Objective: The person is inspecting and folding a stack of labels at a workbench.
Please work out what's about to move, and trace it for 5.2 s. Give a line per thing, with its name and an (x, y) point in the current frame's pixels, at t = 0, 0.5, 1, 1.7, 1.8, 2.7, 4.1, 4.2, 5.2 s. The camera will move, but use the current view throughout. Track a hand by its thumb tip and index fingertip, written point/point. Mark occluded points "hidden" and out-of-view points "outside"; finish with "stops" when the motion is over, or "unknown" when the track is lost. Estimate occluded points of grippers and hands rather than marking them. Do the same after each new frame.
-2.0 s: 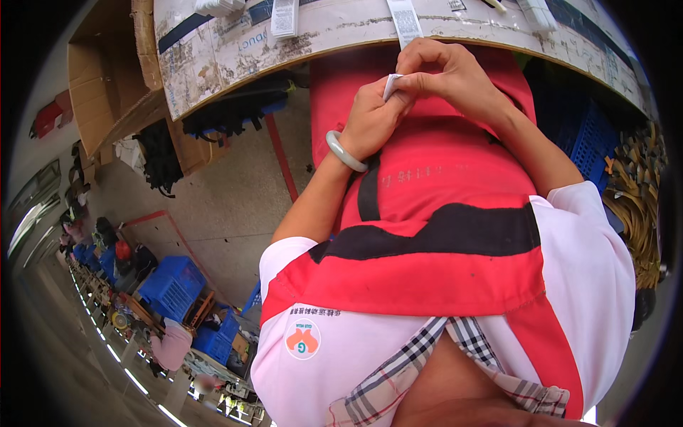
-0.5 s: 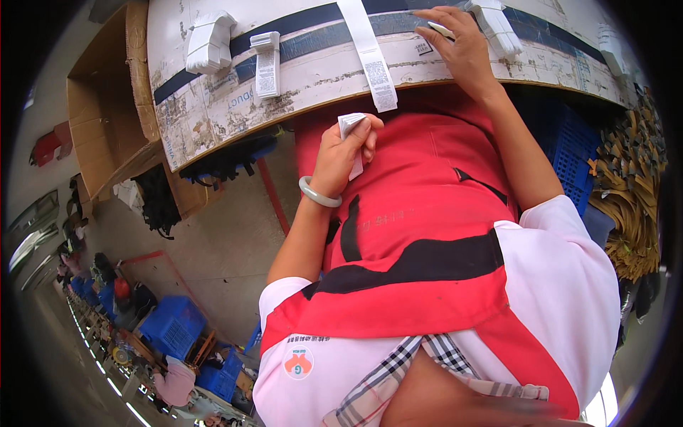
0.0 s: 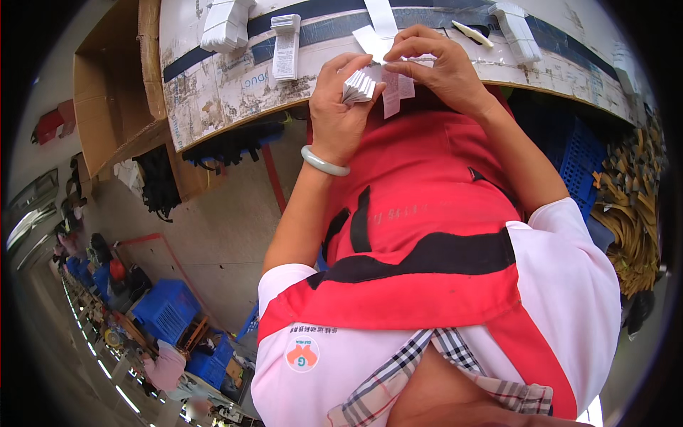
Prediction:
stack of folded white labels: (359, 89) (354, 88) (352, 98) (340, 75) (344, 73) (351, 94) (351, 84) (353, 84) (373, 133)
white printed label: (382, 64) (385, 90) (387, 115) hidden hidden hidden hidden hidden hidden
white printed label: hidden hidden hidden (393, 55) (394, 52) (393, 113) hidden hidden hidden
left hand: (377, 80)/(368, 57) (379, 88)/(375, 76) (372, 80)/(384, 90) (368, 70)/(363, 69) (370, 70)/(366, 69) (371, 82)/(380, 86) (376, 81)/(371, 70) (377, 82)/(371, 71) (390, 123)/(394, 130)
right hand: (396, 66)/(393, 58) (396, 80)/(393, 68) (393, 94)/(392, 97) (391, 43)/(392, 37) (391, 41)/(392, 36) (393, 91)/(391, 93) (393, 74)/(387, 69) (393, 74)/(388, 69) (394, 119)/(392, 113)

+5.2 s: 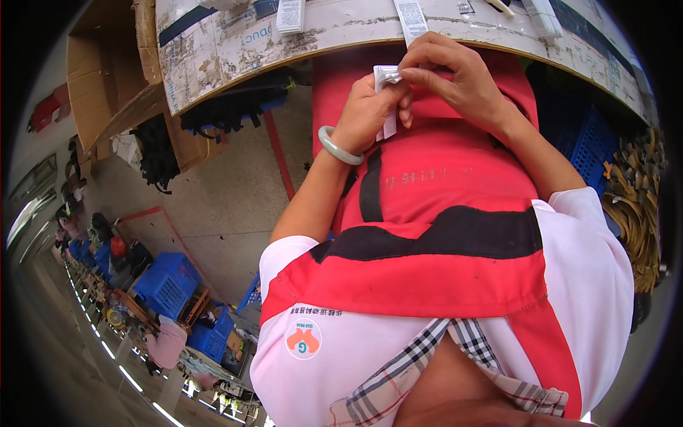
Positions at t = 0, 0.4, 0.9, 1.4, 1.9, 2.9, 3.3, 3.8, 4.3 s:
left hand: (405, 81)/(409, 88) (406, 87)/(409, 91) (410, 90)/(411, 92) (413, 91)/(412, 94) (413, 86)/(416, 92) (409, 84)/(414, 94) (411, 87)/(415, 94) (405, 82)/(410, 97) (415, 90)/(423, 101)
right hand: (410, 75)/(408, 69) (411, 77)/(409, 68) (411, 75)/(409, 69) (413, 77)/(413, 71) (416, 68)/(415, 63) (416, 79)/(414, 72) (415, 76)/(415, 69) (404, 97)/(387, 63) (411, 86)/(410, 83)

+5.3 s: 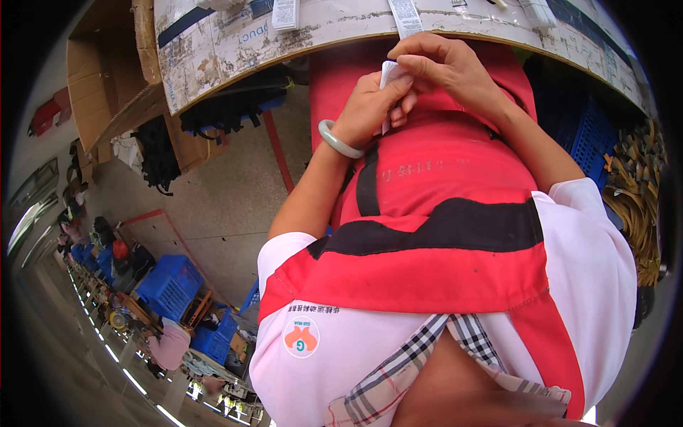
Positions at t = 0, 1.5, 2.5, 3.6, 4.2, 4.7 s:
stack of folded white labels: (390, 83) (375, 65) (359, 37) (353, 29) (357, 34) (355, 40)
white printed label: hidden outside (393, 47) hidden hidden hidden
white printed label: hidden hidden hidden (383, 34) (395, 55) (390, 48)
left hand: (409, 76)/(416, 92) (391, 51)/(406, 54) (381, 33)/(380, 27) (372, 27)/(374, 16) (386, 33)/(382, 23) (382, 36)/(377, 27)
right hand: (405, 64)/(397, 61) outside (400, 25)/(400, 25) (398, 16)/(394, 11) (398, 23)/(395, 22) (403, 30)/(398, 25)

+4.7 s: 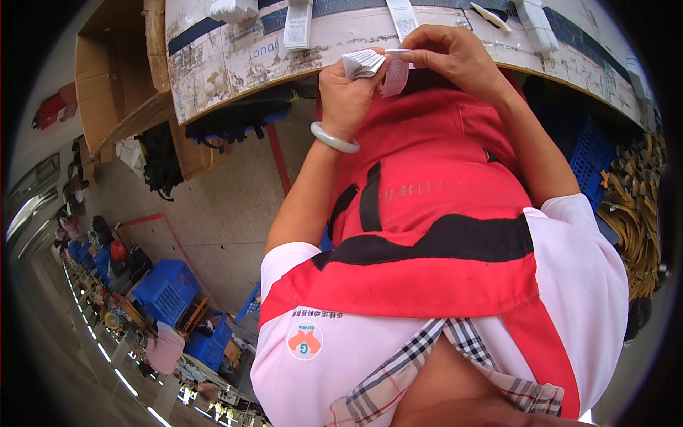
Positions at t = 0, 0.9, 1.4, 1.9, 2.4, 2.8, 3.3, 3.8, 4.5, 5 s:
stack of folded white labels: (362, 64) (375, 94) (378, 97) (380, 97) (380, 100) (381, 101) (391, 95) (384, 104) (358, 73) (356, 66)
white printed label: hidden hidden hidden hidden hidden hidden hidden (407, 18) (391, 45) (387, 72)
left hand: (388, 62)/(383, 53) (392, 78)/(401, 88) (398, 84)/(401, 93) (400, 87)/(401, 93) (400, 89)/(401, 96) (400, 91)/(402, 100) (411, 100)/(417, 113) (400, 93)/(412, 100) (381, 64)/(377, 51) (380, 64)/(376, 52)
right hand: (408, 56)/(404, 51) (394, 69)/(389, 67) (392, 79)/(394, 73) (396, 79)/(397, 73) (396, 81)/(397, 74) (398, 79)/(399, 73) (403, 89)/(405, 93) (485, 13)/(487, 5) (401, 35)/(395, 26) (398, 54)/(396, 49)

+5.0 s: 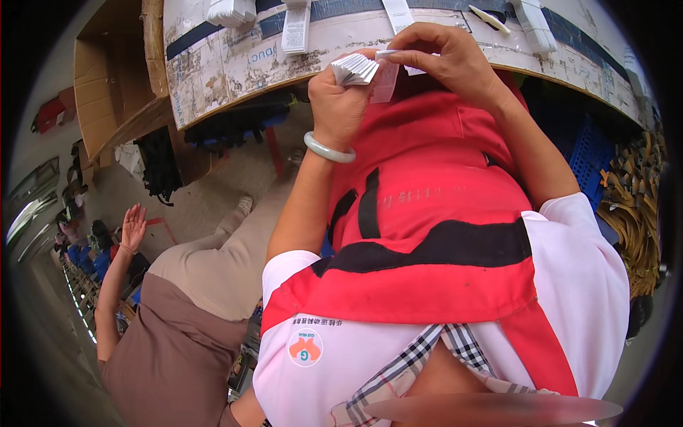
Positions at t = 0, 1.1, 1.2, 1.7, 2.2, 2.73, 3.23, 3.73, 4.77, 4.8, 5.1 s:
stack of folded white labels: (354, 70) (354, 68) (352, 63) (358, 61) (356, 73) (371, 89) (350, 62) (356, 62) (364, 84) (363, 82) (356, 73)
white printed label: hidden (402, 30) (402, 31) (385, 56) (388, 72) (376, 102) hidden hidden hidden hidden hidden
white printed label: hidden hidden hidden hidden hidden hidden (402, 39) (389, 69) (378, 110) (380, 107) hidden
left hand: (378, 68)/(374, 56) (383, 64)/(381, 59) (380, 60)/(374, 52) (369, 55)/(372, 38) (373, 73)/(376, 59) (372, 64)/(401, 79) (376, 57)/(370, 47) (379, 60)/(377, 48) (382, 70)/(398, 77) (379, 69)/(396, 75) (374, 61)/(386, 64)
right hand: (396, 58)/(394, 52) (404, 24)/(402, 19) (401, 22)/(399, 17) (400, 42)/(396, 37) (397, 60)/(395, 59) (390, 63)/(387, 64) (399, 21)/(403, 19) (400, 52)/(396, 44) (395, 43)/(391, 42) (400, 31)/(397, 28) (403, 11)/(406, 9)

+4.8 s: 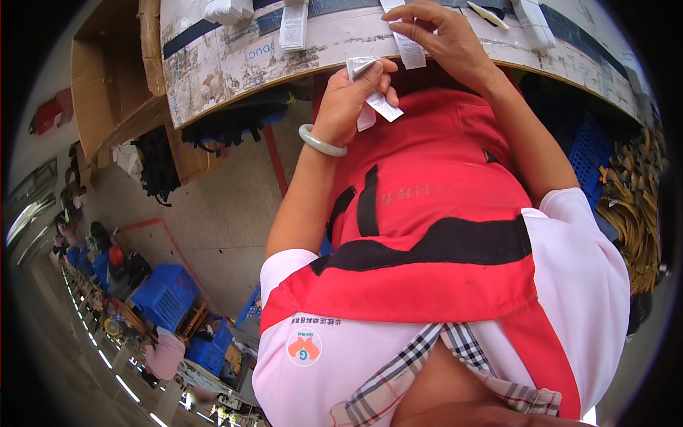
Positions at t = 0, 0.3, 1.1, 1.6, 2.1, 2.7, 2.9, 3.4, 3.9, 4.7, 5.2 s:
stack of folded white labels: (363, 78) (356, 69) (357, 55) (356, 63) (366, 75) (348, 55) (357, 57) (357, 63) (363, 82) (382, 92) (381, 100)
white printed label: hidden (404, 26) (388, 54) (388, 65) (379, 94) hidden hidden hidden hidden hidden hidden
white printed label: hidden hidden hidden hidden hidden (400, 39) (387, 46) (393, 65) (387, 96) hidden hidden
left hand: (380, 65)/(396, 71) (374, 57)/(386, 60) (379, 52)/(377, 37) (376, 60)/(377, 50) (384, 60)/(400, 69) (381, 51)/(370, 36) (377, 50)/(374, 34) (385, 58)/(380, 47) (385, 56)/(399, 66) (394, 87)/(402, 88) (400, 84)/(412, 94)
right hand: (400, 27)/(397, 24) (403, 7)/(407, 5) (401, 39)/(402, 32) (397, 51)/(395, 50) (389, 58)/(389, 63) (402, 17)/(409, 16) (403, 33)/(408, 30) (400, 49)/(394, 47) (395, 64)/(393, 68) (389, 88)/(384, 59) (398, 65)/(389, 62)

